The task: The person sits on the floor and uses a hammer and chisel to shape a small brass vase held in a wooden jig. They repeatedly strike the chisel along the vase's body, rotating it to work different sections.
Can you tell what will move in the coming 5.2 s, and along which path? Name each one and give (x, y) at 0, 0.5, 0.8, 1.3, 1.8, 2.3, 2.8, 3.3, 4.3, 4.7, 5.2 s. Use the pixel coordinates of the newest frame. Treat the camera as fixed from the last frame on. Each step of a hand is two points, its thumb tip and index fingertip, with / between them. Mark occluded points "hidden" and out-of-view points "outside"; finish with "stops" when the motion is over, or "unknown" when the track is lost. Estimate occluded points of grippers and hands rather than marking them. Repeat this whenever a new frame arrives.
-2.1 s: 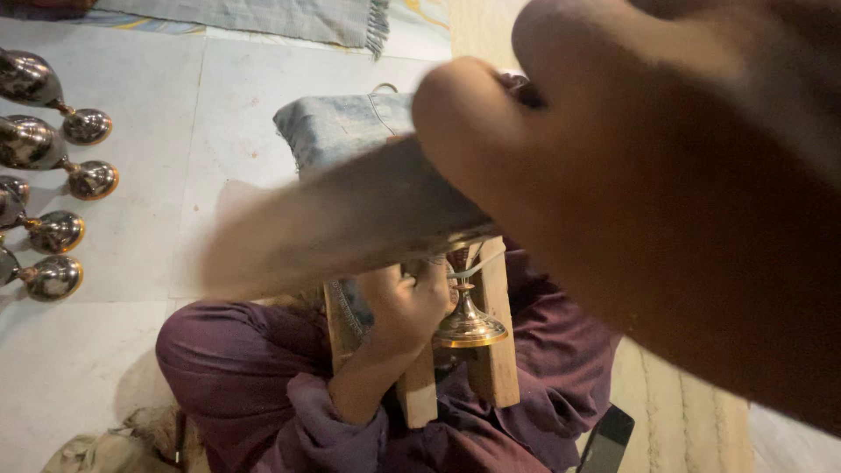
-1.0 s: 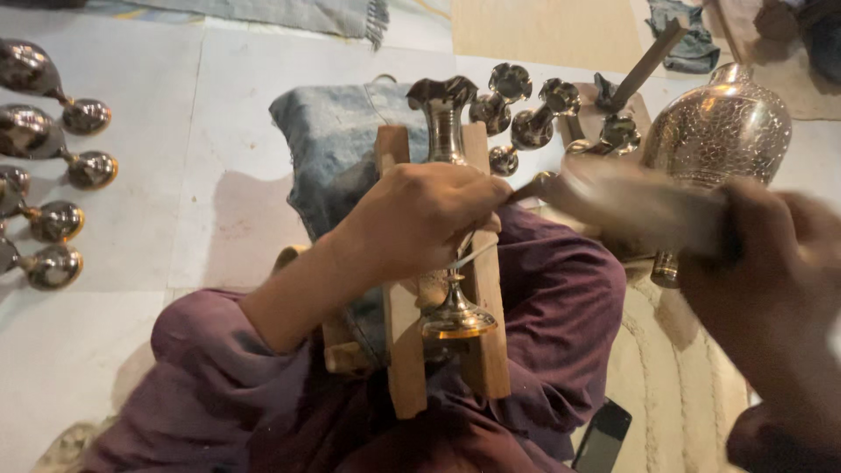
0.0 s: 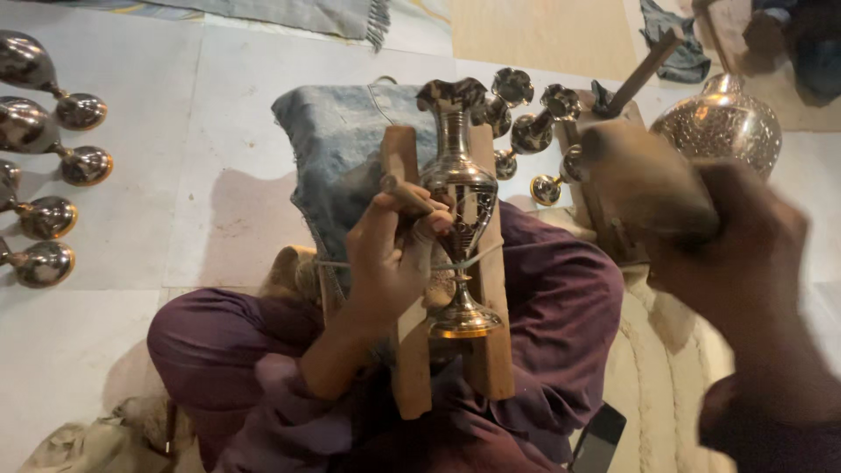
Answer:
flat wooden mallet stick: (664, 197) (527, 128) (457, 170) (470, 204) (472, 220) (700, 206) (639, 234) (681, 178) (369, 146) (356, 231) (518, 317)
thin metal chisel: (414, 201) (421, 201) hidden hidden hidden (482, 201) (405, 114) (498, 174) (387, 202) (394, 145) (402, 83)
small brass vase with ruffled rim: (459, 208) (459, 208) (459, 208) (459, 208) (459, 208) (459, 208) (459, 208) (459, 208) (459, 208) (459, 208) (436, 216)
left hand: (442, 210)/(428, 199) (440, 211)/(427, 205) (434, 223)/(415, 223) (430, 247)/(403, 229) (420, 244)/(409, 229) (473, 224)/(467, 205) (444, 151)/(430, 137) (478, 208)/(492, 178) (416, 208)/(397, 208) (386, 207)/(374, 206) (412, 109)/(396, 97)
right hand: (647, 210)/(685, 182) (597, 151)/(611, 99) (554, 157)/(566, 97) (576, 179)/(578, 131) (598, 181)/(592, 138) (667, 228)/(691, 205) (591, 269)/(619, 262) (652, 209)/(693, 171) (507, 100)/(485, 54) (493, 216)/(502, 159) (486, 367)/(481, 331)

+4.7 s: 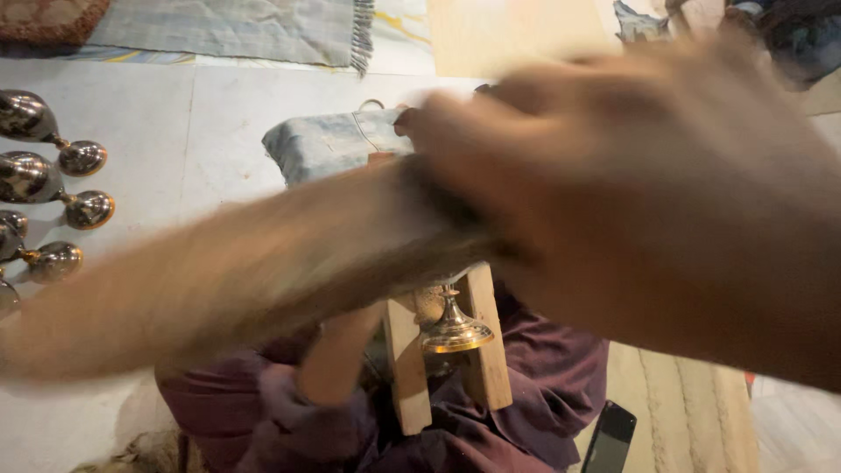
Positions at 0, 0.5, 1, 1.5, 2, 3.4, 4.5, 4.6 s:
flat wooden mallet stick: (355, 250) (524, 321) (547, 257) (599, 183) (523, 123) (564, 135) (484, 75) (481, 113)
thin metal chisel: (388, 161) (391, 100) (413, 156) (460, 190) (391, 176) (423, 181) (367, 192) (371, 186)
small brass vase with ruffled rim: (443, 236) (432, 228) (402, 241) stops
left hand: (385, 222)/(373, 222) (403, 124)/(386, 114) (439, 192)/(424, 144) (444, 221)/(450, 197) (410, 203)/(393, 175) (425, 210)/(414, 183) (387, 210)/(367, 209) (396, 204)/(379, 202)
right hand: (488, 224)/(492, 167) (496, 375)/(489, 338) (522, 315)/(532, 282) (575, 215)/(607, 176) (563, 136)/(570, 74) (561, 182)/(593, 128) (552, 129)/(559, 91) (557, 138)/(557, 90)

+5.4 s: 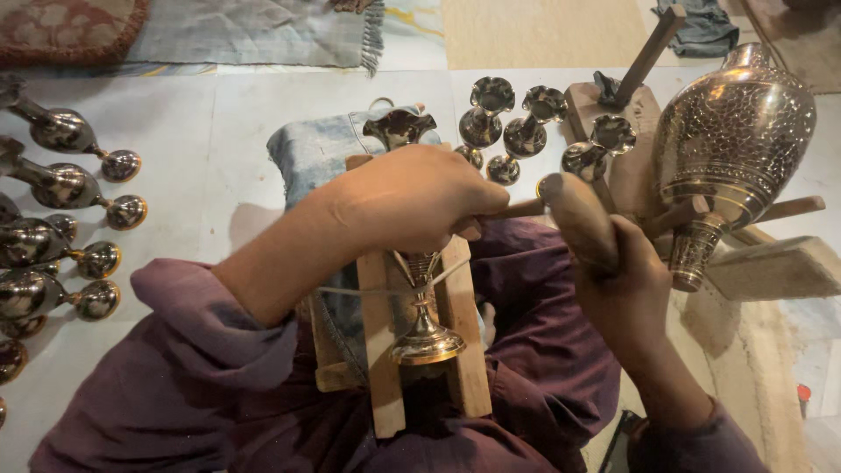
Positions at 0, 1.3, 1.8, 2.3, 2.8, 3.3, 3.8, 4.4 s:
flat wooden mallet stick: (587, 230) (531, 72) (661, 121) (646, 207) (609, 106) (418, 140) (692, 152) (617, 269)
thin metal chisel: (510, 210) (409, 179) (459, 176) (458, 177) (442, 177) (392, 218) (384, 179) (518, 210)
left hand: (451, 221)/(471, 215) (427, 207)/(416, 185) (449, 194)/(458, 181) (452, 207)/(457, 189) (446, 205)/(438, 176) (413, 213)/(394, 223) (422, 173)/(404, 159) (483, 227)/(501, 208)
right hand: (579, 248)/(613, 227) (607, 123)/(608, 67) (638, 163)/(655, 123) (605, 212)/(648, 176) (632, 149)/(618, 107) (509, 102)/(495, 60) (601, 244)/(614, 222) (573, 301)/(606, 251)

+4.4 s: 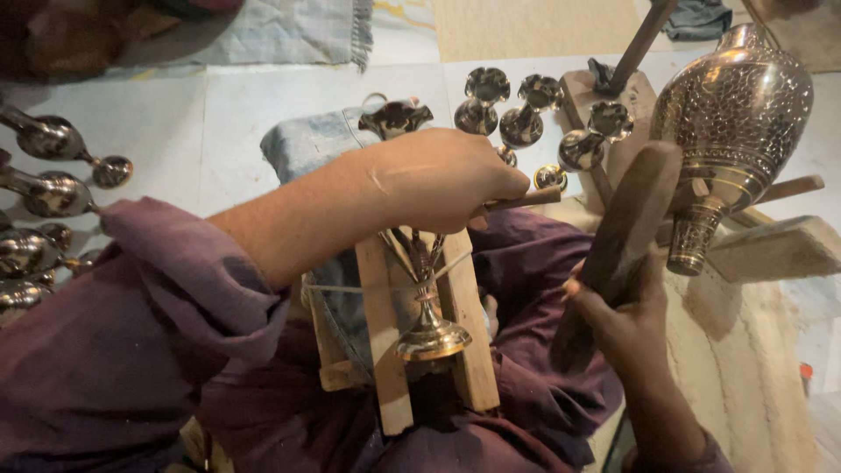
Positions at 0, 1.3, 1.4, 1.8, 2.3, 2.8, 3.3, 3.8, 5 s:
flat wooden mallet stick: (615, 256) (503, 148) (479, 196) (646, 193) (635, 204) (623, 248) (628, 177) (526, 138) (637, 237)
thin metal chisel: (515, 201) (393, 215) (414, 204) (494, 163) (517, 183) (522, 224) (486, 190) (405, 197) (519, 214)
left hand: (480, 220)/(498, 200) (419, 225)/(407, 209) (424, 224)/(407, 198) (476, 203)/(464, 174) (467, 211)/(482, 193) (479, 233)/(498, 219) (442, 224)/(474, 196) (428, 214)/(408, 195) (447, 221)/(477, 217)
right hand: (573, 290)/(604, 239) (580, 192)/(521, 102) (571, 216)/(547, 139) (612, 270)/(651, 190) (618, 243)/(665, 192) (591, 269)/(644, 232) (628, 212)/(666, 162) (590, 161)/(542, 89) (628, 261)/(687, 216)

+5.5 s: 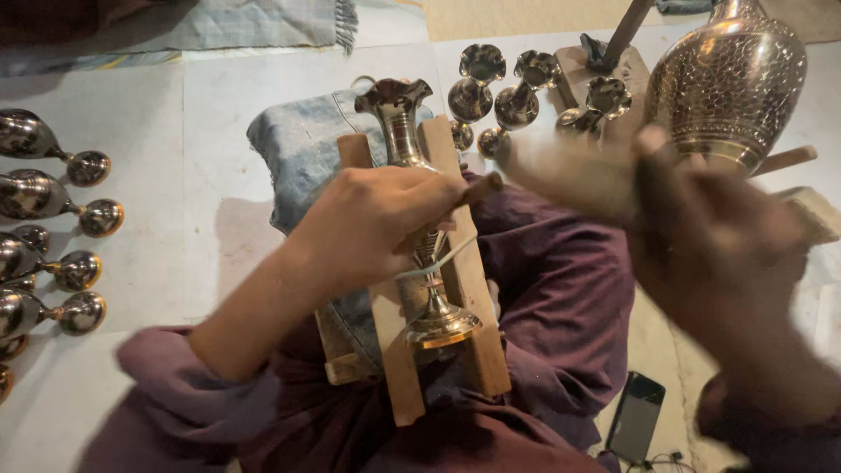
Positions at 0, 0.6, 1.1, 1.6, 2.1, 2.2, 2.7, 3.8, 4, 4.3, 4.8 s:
flat wooden mallet stick: (611, 184) (376, 178) (518, 121) (628, 146) (682, 191) (645, 208) (543, 156) (552, 318) (531, 314) (538, 298) (545, 184)
thin metal chisel: (473, 193) (444, 195) (419, 196) (467, 189) (492, 222) (471, 210) (410, 225) (382, 268) (430, 269) (391, 251) (371, 225)
small brass vase with ruffled rim: (419, 214) (419, 214) (419, 214) (419, 214) (419, 214) (419, 214) (419, 214) (431, 205) (430, 202) (424, 205) (399, 211)
left hand: (444, 218)/(460, 197) (402, 222)/(388, 215) (438, 214)/(422, 197) (455, 219)/(462, 191) (450, 224)/(469, 219) (436, 230)/(466, 207) (426, 226)/(422, 200) (410, 266)/(406, 258) (452, 278)/(449, 267) (429, 253)/(423, 247) (403, 222)/(388, 221)
right hand: (630, 217)/(666, 149) (526, 176)/(429, 85) (580, 191)/(544, 70) (647, 192)/(648, 121) (612, 216)/(662, 158) (619, 206)/(655, 156) (598, 187)/(574, 87) (532, 363)/(519, 293) (507, 356)/(498, 297) (519, 326)/(521, 281) (580, 202)/(553, 136)

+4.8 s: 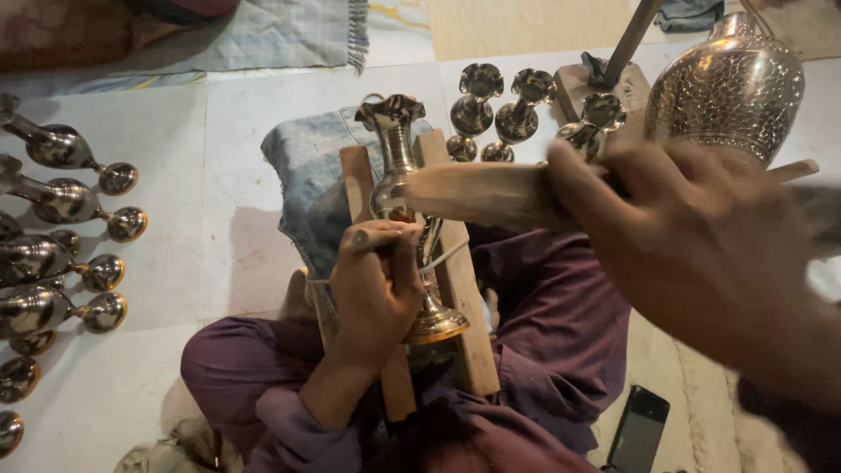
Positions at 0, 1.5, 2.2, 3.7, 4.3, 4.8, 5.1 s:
flat wooden mallet stick: (552, 197) (575, 250) (602, 221) (636, 99) (593, 162) (578, 215) (575, 214)
thin metal chisel: (381, 236) (500, 228) (482, 208) (428, 189) (453, 182) (490, 212) (472, 189)
left hand: (412, 233)/(397, 233) (446, 236)/(465, 224) (441, 223)/(449, 216) (438, 219)/(421, 196) (435, 216)/(441, 190) (439, 220)/(468, 210) (435, 209)/(458, 196)
right hand: (587, 216)/(559, 151) (568, 275)/(613, 226) (593, 232)/(626, 178) (626, 151)/(643, 80) (599, 186)/(626, 136) (575, 237)/(607, 210) (555, 247)/(582, 222)

